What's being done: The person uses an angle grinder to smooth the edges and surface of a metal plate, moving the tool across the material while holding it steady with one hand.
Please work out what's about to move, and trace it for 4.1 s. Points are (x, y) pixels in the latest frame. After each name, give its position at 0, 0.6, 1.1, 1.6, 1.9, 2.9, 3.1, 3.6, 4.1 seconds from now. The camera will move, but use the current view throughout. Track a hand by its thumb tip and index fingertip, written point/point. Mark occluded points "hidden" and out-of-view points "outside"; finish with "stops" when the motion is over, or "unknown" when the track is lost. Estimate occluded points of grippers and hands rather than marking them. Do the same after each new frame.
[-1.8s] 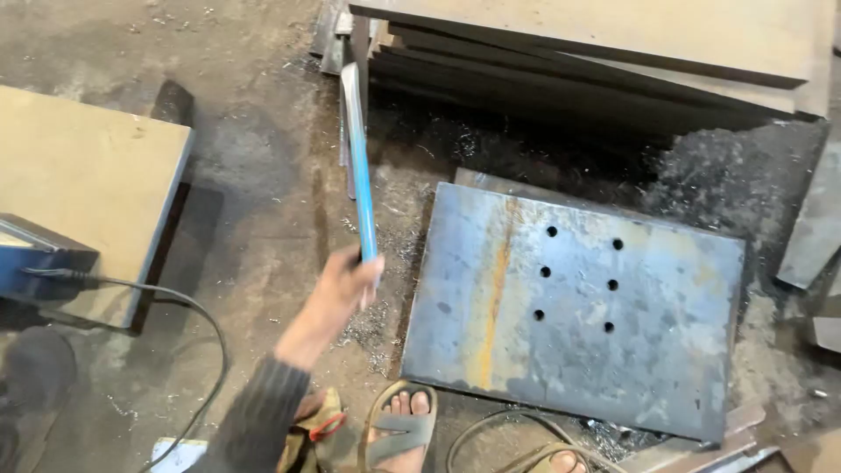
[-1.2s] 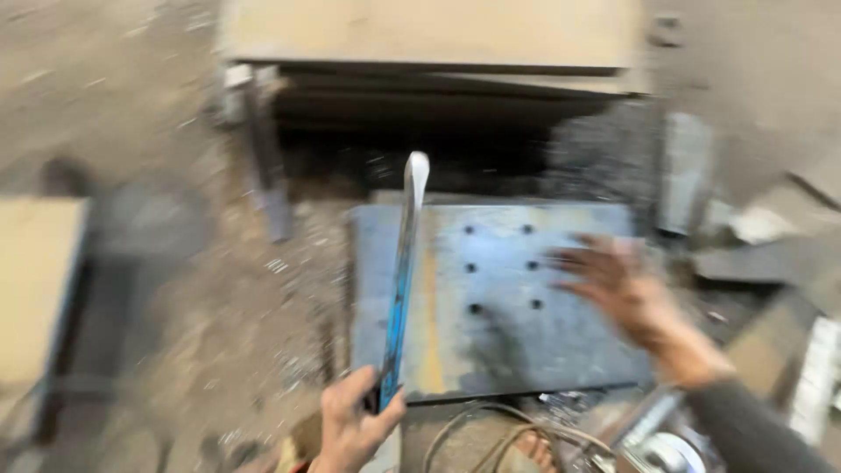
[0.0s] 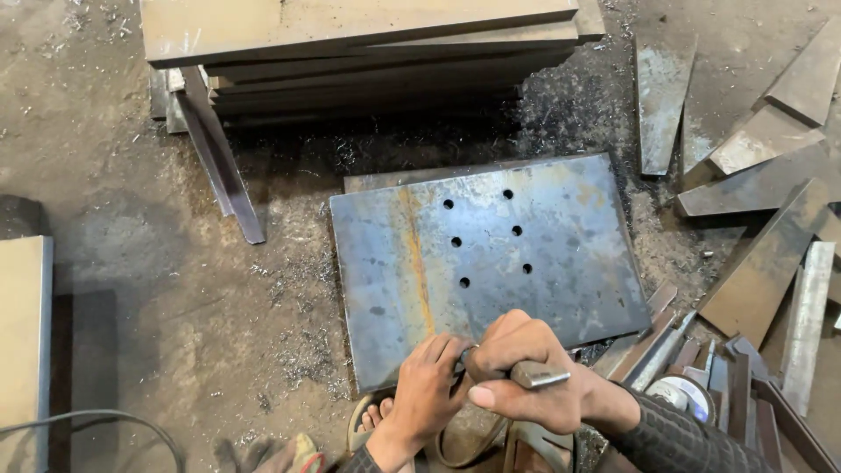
blue steel chisel bar: (480, 361) (474, 360) (467, 376) (491, 286) (465, 226) (429, 205) (376, 233) (382, 231) (391, 229)
left hand: (472, 374)/(467, 345) (450, 368)/(453, 337) (473, 397)/(449, 380) (433, 360)/(422, 339) (419, 351)/(398, 313) (417, 349)/(401, 310) (414, 350)/(400, 310) stops
right hand: (481, 396)/(513, 388) (495, 419)/(525, 394) (470, 366)/(492, 370) (470, 279)/(484, 292) (439, 227)/(465, 237) (400, 214)/(432, 218) (357, 242)/(385, 244) (361, 239)/(393, 239) (367, 236)/(401, 239)

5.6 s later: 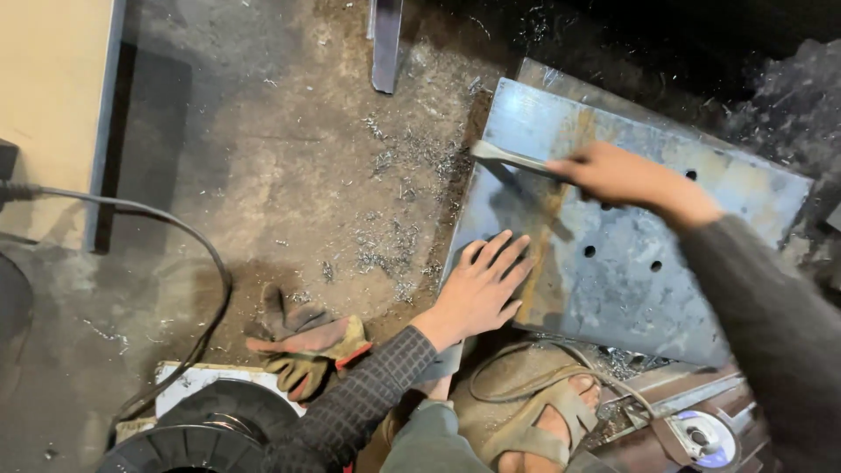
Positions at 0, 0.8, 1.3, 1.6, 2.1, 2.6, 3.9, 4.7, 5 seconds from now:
blue steel chisel bar: (578, 176) (655, 225) (599, 224) (695, 276) (679, 261) (605, 213) (569, 224) (618, 222) (589, 227)
left hand: (517, 305)/(529, 259) (520, 375)/(527, 361) (510, 367)/(516, 350) (511, 371)/(517, 352) (503, 366)/(508, 353) (501, 355)/(505, 339) (488, 349)/(485, 338) stops
right hand: (552, 168)/(564, 187) (623, 212)/(632, 239) (567, 210)/(582, 234) (663, 276)/(689, 272) (745, 276)/(743, 262) (659, 219)/(648, 215) (662, 209)/(613, 218) (713, 218)/(652, 228) (693, 215)/(634, 224)

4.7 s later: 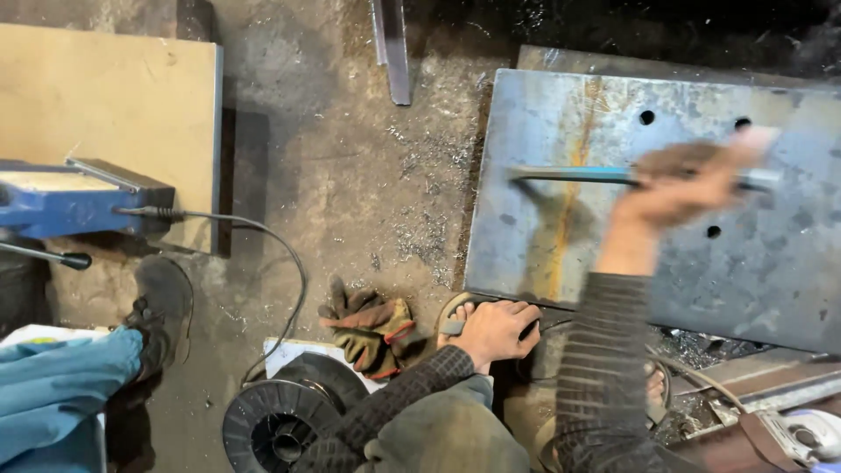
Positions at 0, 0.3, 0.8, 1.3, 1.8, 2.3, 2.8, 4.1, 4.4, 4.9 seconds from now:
blue steel chisel bar: (631, 176) (595, 187) (645, 202) (656, 193) (644, 182) (658, 223) (682, 223) (663, 218) (607, 240) (593, 250)
left hand: (533, 327)/(532, 316) (531, 326)/(528, 317) (538, 329)/(531, 319) (546, 324)/(540, 315) (544, 327)/(542, 317) (551, 328)/(549, 319) (550, 324)/(545, 316) (557, 328)/(553, 316) (565, 328)/(563, 314) (563, 336)/(561, 321)
right hand: (742, 148)/(683, 176) (709, 150)/(653, 175) (786, 185)/(743, 161) (647, 148)/(633, 153) (633, 164)/(607, 177) (656, 197)/(629, 200) (756, 198)/(733, 184) (790, 196)/(749, 224) (744, 204)/(694, 233) (733, 244)/(670, 265)

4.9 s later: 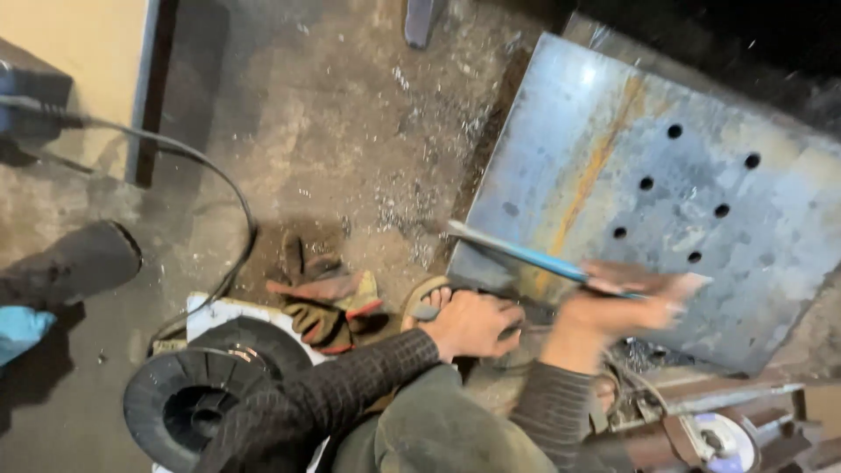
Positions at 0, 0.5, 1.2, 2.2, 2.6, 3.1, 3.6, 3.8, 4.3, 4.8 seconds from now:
blue steel chisel bar: (565, 269) (541, 268) (607, 282) (535, 274) (583, 280) (570, 283) (542, 274) (564, 274) (528, 263) (739, 222)
left hand: (511, 339)/(510, 322) (513, 339)/(510, 321) (512, 338)/(508, 321) (506, 341)/(503, 319) (507, 341)/(502, 318) (510, 340)/(509, 317) (506, 339)/(504, 317) (509, 339)/(503, 318) (506, 344)/(503, 325) (510, 394)/(515, 369)
right hand: (702, 297)/(634, 298) (687, 282)/(634, 290) (715, 297)/(678, 296) (653, 274)/(625, 282) (717, 310)/(658, 304) (700, 300)/(636, 301) (649, 264)/(611, 277) (690, 271)/(641, 288) (642, 215)/(603, 249) outside/(825, 226)

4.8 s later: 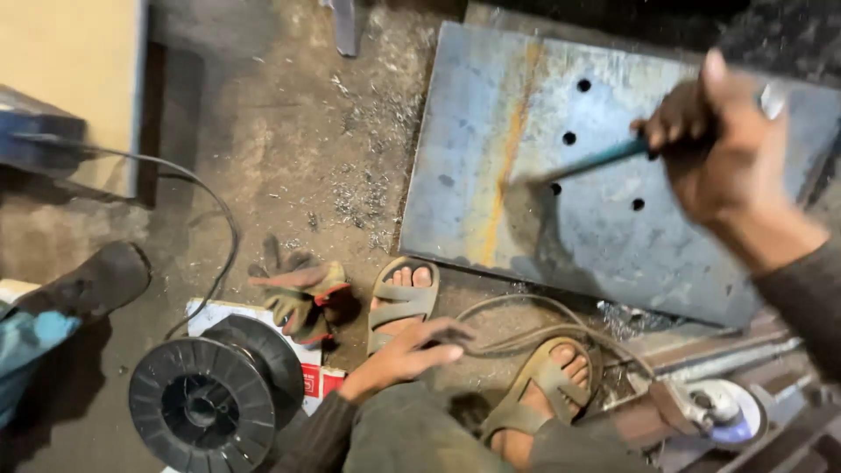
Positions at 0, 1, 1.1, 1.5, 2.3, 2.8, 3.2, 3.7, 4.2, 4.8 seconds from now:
blue steel chisel bar: (631, 148) (509, 271) (565, 294) (559, 268) (579, 286) (572, 230) (522, 259) (532, 225) (531, 244) (545, 172)
left hand: (460, 352)/(471, 334) (464, 393)/(474, 381) (455, 383)/(465, 371) (449, 387)/(457, 374) (451, 357)/(449, 339) stops
right hand: (718, 71)/(710, 136) (556, 267)/(547, 278) (632, 288)/(609, 294) (672, 275)/(628, 305) (693, 258)/(653, 302) (657, 202)/(630, 237) (590, 207)/(575, 248) (621, 174)/(607, 217) (599, 189)/(585, 233) (634, 102)/(608, 153)

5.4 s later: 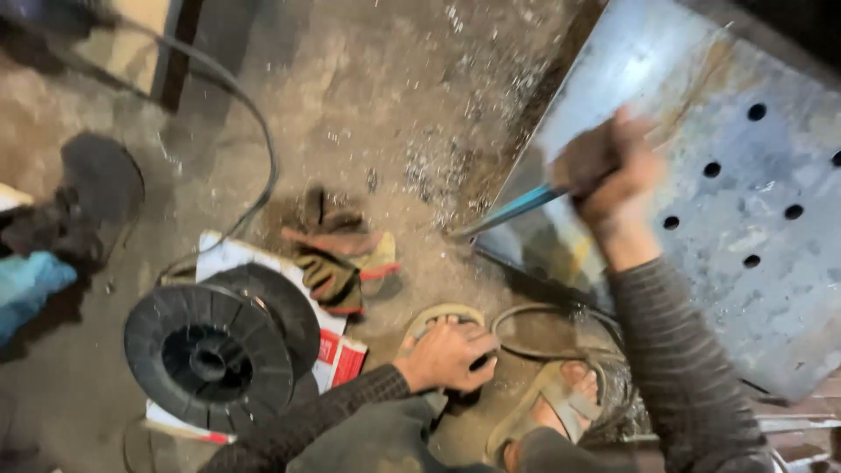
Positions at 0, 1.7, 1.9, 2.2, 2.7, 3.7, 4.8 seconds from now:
blue steel chisel bar: (541, 194) hidden (612, 108) (653, 115) (675, 120) (653, 121) (562, 222)
left hand: (493, 360)/(492, 344) (492, 340)/(494, 329) (492, 346)/(490, 333) (494, 340)/(489, 329) (481, 319)/(469, 314) (478, 312)/(466, 306) (470, 314)/(458, 310)

